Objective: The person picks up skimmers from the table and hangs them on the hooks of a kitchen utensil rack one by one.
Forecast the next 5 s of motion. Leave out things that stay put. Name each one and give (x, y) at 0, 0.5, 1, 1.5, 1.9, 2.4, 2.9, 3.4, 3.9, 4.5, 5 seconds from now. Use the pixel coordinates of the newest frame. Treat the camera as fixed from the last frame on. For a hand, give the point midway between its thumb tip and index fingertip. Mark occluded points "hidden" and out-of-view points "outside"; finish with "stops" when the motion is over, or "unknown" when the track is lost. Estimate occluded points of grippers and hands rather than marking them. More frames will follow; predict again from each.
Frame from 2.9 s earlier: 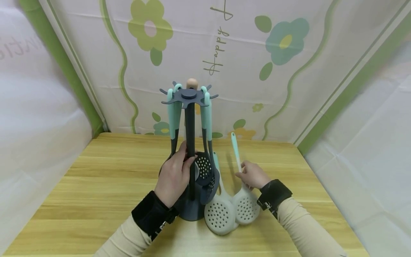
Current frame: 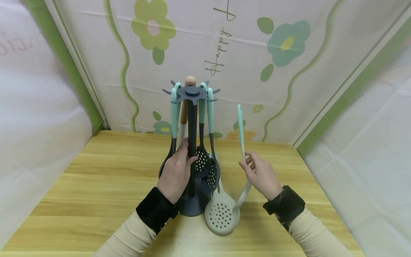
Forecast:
white skimmer with mint handle: (244, 158) (243, 157) (243, 154) (238, 151) (233, 153) (230, 153) (228, 151) (225, 151) (216, 151) stops
right hand: (241, 159) (240, 160) (239, 159) (234, 160) (230, 164) (226, 164) (224, 162) (220, 163) (212, 163) (211, 166) (217, 169)

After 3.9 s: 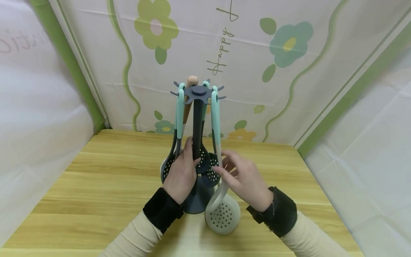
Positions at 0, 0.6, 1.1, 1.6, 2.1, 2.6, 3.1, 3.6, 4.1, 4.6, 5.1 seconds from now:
white skimmer with mint handle: hidden hidden hidden hidden hidden hidden hidden hidden (223, 183) (235, 180) (242, 169)
right hand: (215, 163) (214, 166) (219, 169) (227, 163) (224, 172) (224, 177) (223, 183) (222, 188) (224, 192) (235, 185) (242, 173)

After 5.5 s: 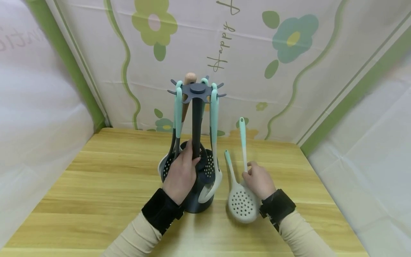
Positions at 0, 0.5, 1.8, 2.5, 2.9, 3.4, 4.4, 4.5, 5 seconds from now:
white skimmer with mint handle: (245, 164) (247, 160) (246, 151) (244, 145) (243, 145) (240, 146) (231, 152) stops
right hand: (247, 170) (249, 168) (249, 161) (244, 161) (239, 165) (235, 169) (229, 176) stops

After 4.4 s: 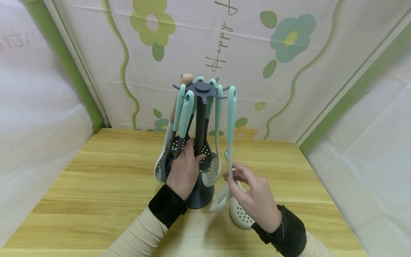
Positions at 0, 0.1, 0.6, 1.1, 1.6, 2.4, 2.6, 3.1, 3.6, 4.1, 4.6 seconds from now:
white skimmer with mint handle: (230, 151) (230, 151) (227, 153) (222, 153) (218, 151) (216, 148) stops
white skimmer with mint handle: (238, 198) (238, 198) (238, 198) (238, 198) (238, 198) (238, 198) (238, 198) (238, 198) (238, 198) (238, 198) (240, 183)
right hand: (228, 175) (228, 176) (226, 177) (222, 175) (216, 176) (221, 178) (224, 177) (230, 174) (234, 175) (232, 173) (233, 180)

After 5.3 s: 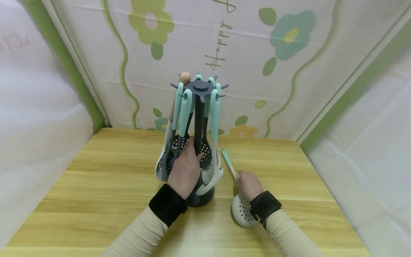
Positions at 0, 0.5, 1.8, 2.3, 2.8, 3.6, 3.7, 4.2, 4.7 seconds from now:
white skimmer with mint handle: (239, 183) (240, 181) (244, 175) (244, 172) (243, 170) (244, 168) (245, 167) stops
right hand: (237, 183) (236, 181) (241, 174) stops

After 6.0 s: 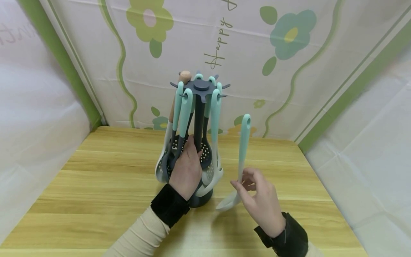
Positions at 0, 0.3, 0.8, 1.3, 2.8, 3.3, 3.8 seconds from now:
white skimmer with mint handle: (241, 168) (240, 167) (236, 163) (226, 162) (211, 157) (207, 156) (206, 155)
left hand: (196, 144) (197, 144) (197, 144) (196, 145) (195, 163) stops
right hand: (237, 180) (234, 182) (231, 180) (222, 180) (209, 178) (202, 176) (201, 175)

